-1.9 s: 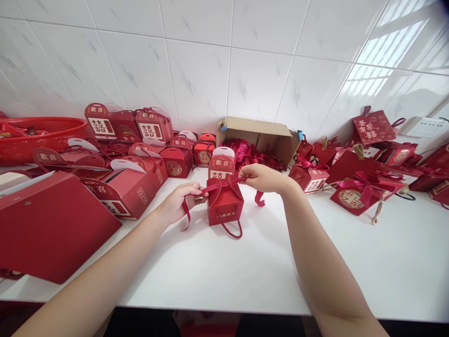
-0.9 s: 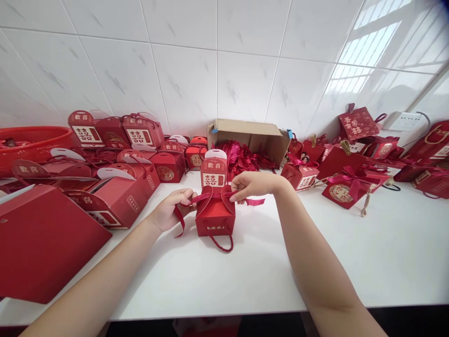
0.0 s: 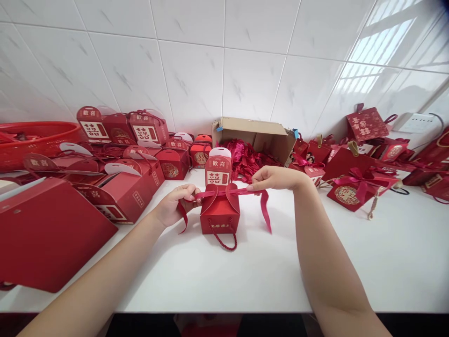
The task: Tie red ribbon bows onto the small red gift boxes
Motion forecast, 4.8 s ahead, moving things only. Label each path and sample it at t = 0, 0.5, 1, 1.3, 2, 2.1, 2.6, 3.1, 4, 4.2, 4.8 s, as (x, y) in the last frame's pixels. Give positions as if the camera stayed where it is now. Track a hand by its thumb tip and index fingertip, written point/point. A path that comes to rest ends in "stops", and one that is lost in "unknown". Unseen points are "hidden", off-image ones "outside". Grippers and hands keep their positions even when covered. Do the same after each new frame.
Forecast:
small red gift box with gold emblem and rope handle: (220, 213) (217, 214) (219, 213) (220, 212) (205, 208) (205, 208) (202, 210) stops
red satin ribbon: (221, 193) (229, 190) (223, 190) (222, 188) (208, 185) (207, 186) (199, 188) (202, 188) (205, 188) (220, 151) (218, 141)
left hand: (196, 200)/(184, 199) (197, 196)/(183, 197) (171, 157)/(177, 159) (184, 135)/(200, 134) (193, 126)/(195, 134) (194, 131)/(194, 134) (170, 97)/(177, 101) (177, 99)/(186, 110) (190, 101)/(196, 116) (215, 123)/(211, 127) (216, 129)/(212, 122)
right hand: (248, 191)/(265, 192) (278, 170)/(288, 178) (286, 145)/(280, 159) (271, 152)/(261, 145) (258, 128)/(257, 123) (259, 125)/(259, 119) (229, 137)/(227, 140) (249, 120)/(250, 123) (253, 115)/(252, 122) (233, 127)/(234, 130) (226, 128)/(221, 130)

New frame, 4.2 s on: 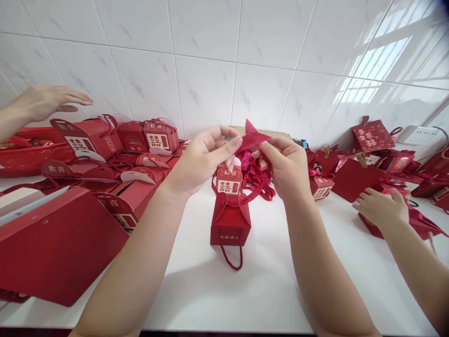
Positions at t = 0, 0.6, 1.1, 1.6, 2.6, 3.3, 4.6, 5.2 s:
small red gift box with gold emblem and rope handle: (230, 224) (230, 224) (230, 224) (231, 227) (230, 229) (231, 231) (242, 238) (246, 245)
red satin ribbon: (246, 164) (245, 154) (238, 167) (239, 169) (230, 210) (232, 212) (239, 206) (240, 213)
left hand: (247, 139)/(240, 142) (245, 144)/(240, 136) (234, 140)/(233, 143) (218, 158)/(209, 144) (227, 210)/(216, 204) (216, 209)/(203, 218) (235, 204)/(220, 203) (252, 211)/(242, 220)
right hand: (258, 141)/(257, 143) (255, 143)/(248, 144) (255, 160)/(239, 162) (275, 156)/(269, 156) (241, 203)/(251, 210) (257, 207)/(268, 217) (249, 207)/(246, 208) (243, 218)/(237, 219)

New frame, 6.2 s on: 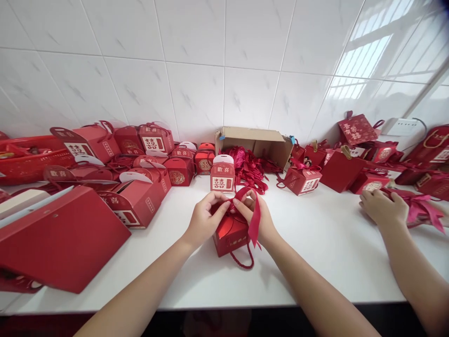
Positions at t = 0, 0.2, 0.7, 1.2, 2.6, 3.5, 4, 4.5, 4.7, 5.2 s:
small red gift box with gold emblem and rope handle: (231, 233) (231, 234) (229, 235) (231, 233) (230, 232) (226, 239) stops
red satin ribbon: (240, 202) (240, 204) (239, 208) (235, 203) (233, 205) (236, 215) (237, 219) (239, 217) (238, 217) (232, 214)
left hand: (230, 203)/(228, 204) (230, 203)/(227, 203) (232, 205)/(227, 205) (232, 205)/(226, 206) (231, 206)/(231, 205) (228, 212)/(232, 212) (231, 215)/(235, 213) (223, 205)/(221, 209) (225, 206)/(222, 213) (229, 207)/(222, 218)
right hand: (234, 201)/(242, 204) (238, 199)/(242, 202) (237, 202)/(242, 212) (243, 194)/(240, 185) (235, 201)/(229, 211) (248, 210)/(243, 201) (244, 214)/(232, 212) (244, 214)/(229, 224) (246, 211)/(230, 223) (243, 210)/(237, 203)

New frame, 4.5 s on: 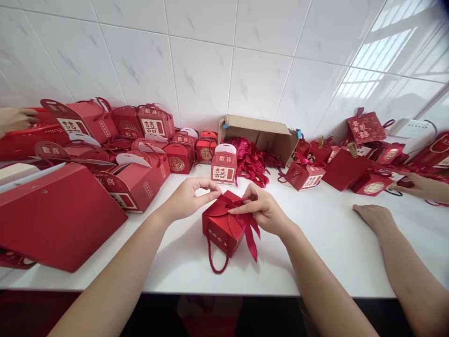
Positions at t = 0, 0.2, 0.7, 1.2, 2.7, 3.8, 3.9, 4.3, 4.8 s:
small red gift box with gold emblem and rope handle: (225, 226) (226, 226) (226, 228) (227, 228) (229, 227) (230, 227) (230, 228) (233, 226) (236, 228)
left hand: (224, 194)/(221, 198) (226, 195)/(222, 202) (230, 195)/(223, 207) (238, 199)/(219, 203) (236, 203)/(228, 203) (237, 203)/(223, 203) (237, 205)/(225, 204) (238, 202)/(226, 206) (241, 207)/(233, 209)
right hand: (244, 205)/(229, 213) (247, 202)/(230, 212) (244, 200)/(238, 192) (247, 197)/(238, 199) (247, 195)/(245, 186) (243, 195)/(241, 191) (243, 198)/(241, 192) (251, 196)/(244, 189) (250, 195)/(244, 189)

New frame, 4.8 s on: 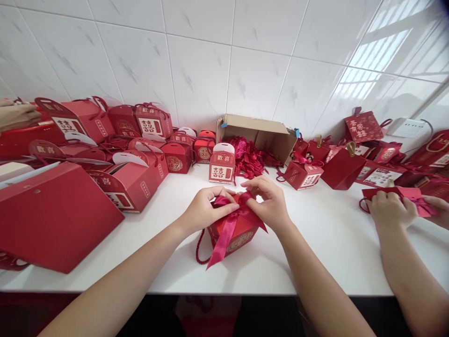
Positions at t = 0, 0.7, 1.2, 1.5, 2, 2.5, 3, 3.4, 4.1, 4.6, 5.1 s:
small red gift box with gold emblem and rope handle: (234, 227) (233, 233) (232, 233) (229, 231) (227, 229) (229, 229) (231, 231) (237, 221) (328, 192) stops
red satin ribbon: (239, 205) (237, 205) (235, 205) (231, 203) (230, 206) (229, 205) (232, 209) (243, 207) (338, 180) stops
red satin ribbon: hidden hidden hidden hidden hidden hidden hidden hidden hidden (241, 178) (219, 212)
left hand: (239, 206)/(231, 208) (238, 207)/(222, 211) (237, 206)/(218, 209) (234, 204)/(218, 205) (215, 193)/(223, 194) (217, 199)/(218, 205) (229, 197)/(217, 207) (226, 187)/(230, 190) (225, 186)/(224, 186) (223, 197)/(222, 194) (218, 203)/(227, 204)
right hand: (248, 195)/(242, 188) (241, 189)/(244, 189) (243, 191)/(245, 189) (242, 190)/(245, 190) (245, 202)/(236, 187) (230, 211)/(228, 199) (231, 212)/(231, 214) (246, 196)/(246, 200) (275, 173)/(274, 167) (237, 190)/(234, 190) (194, 276)/(184, 291)

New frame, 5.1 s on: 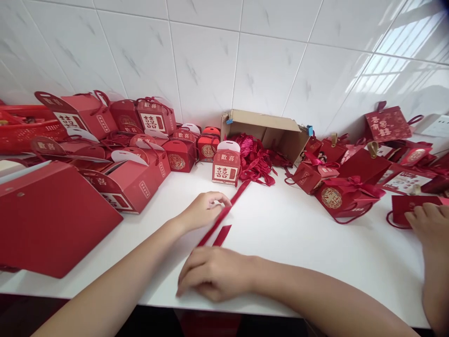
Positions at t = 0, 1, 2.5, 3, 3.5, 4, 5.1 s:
small red double-happiness gift box with arched flaps: (227, 165) (227, 165) (226, 166) (232, 169) (228, 175) (225, 175) (224, 173)
red satin ribbon: (221, 217) (227, 213) hidden (222, 195) (214, 206) stops
left hand: (220, 207)/(230, 208) (227, 200)/(223, 201) (214, 189)/(208, 168) (213, 176)/(210, 171) (222, 182)/(222, 171) (220, 176)/(215, 188) (202, 185)/(206, 173)
right hand: (191, 290)/(180, 307) (249, 187)/(252, 177) unknown

